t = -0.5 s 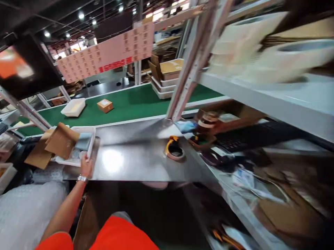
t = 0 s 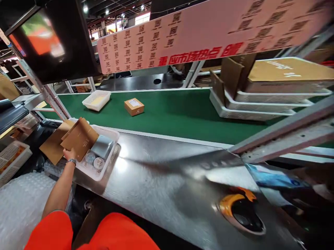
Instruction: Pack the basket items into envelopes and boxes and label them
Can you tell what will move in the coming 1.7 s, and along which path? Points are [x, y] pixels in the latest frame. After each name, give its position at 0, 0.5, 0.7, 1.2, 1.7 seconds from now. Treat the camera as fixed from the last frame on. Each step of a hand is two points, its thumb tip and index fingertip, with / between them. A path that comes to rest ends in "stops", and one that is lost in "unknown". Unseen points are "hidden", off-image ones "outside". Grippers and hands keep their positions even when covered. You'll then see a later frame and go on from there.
small brown folding cardboard box: [79, 138] [120, 135] [178, 178] [204, 204] [191, 195]
left hand: [74, 148]/[71, 146] [100, 146]/[99, 145] [140, 166]/[138, 163] [166, 175]/[159, 173] [180, 202]/[171, 184]

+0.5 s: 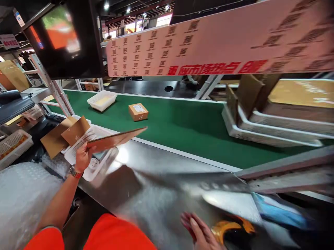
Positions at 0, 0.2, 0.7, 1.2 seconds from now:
small brown folding cardboard box: [116, 140] [167, 192] [189, 223] [179, 211]
left hand: [94, 147]/[94, 146] [131, 174]/[130, 170] [157, 186]/[151, 183] [166, 216]/[160, 196]

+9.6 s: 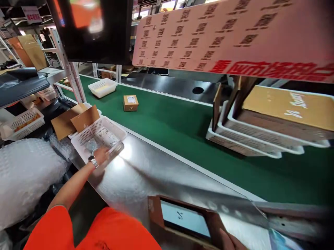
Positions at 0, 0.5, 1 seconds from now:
white perforated goods basket: [99, 141] [105, 148] [110, 156]

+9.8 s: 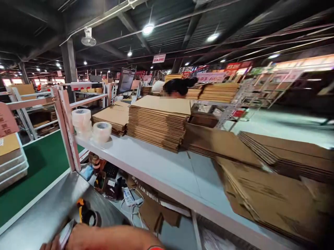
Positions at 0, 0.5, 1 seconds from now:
small brown folding cardboard box: hidden [62, 244] outside
round items in clear plastic wrap: hidden [64, 236] outside

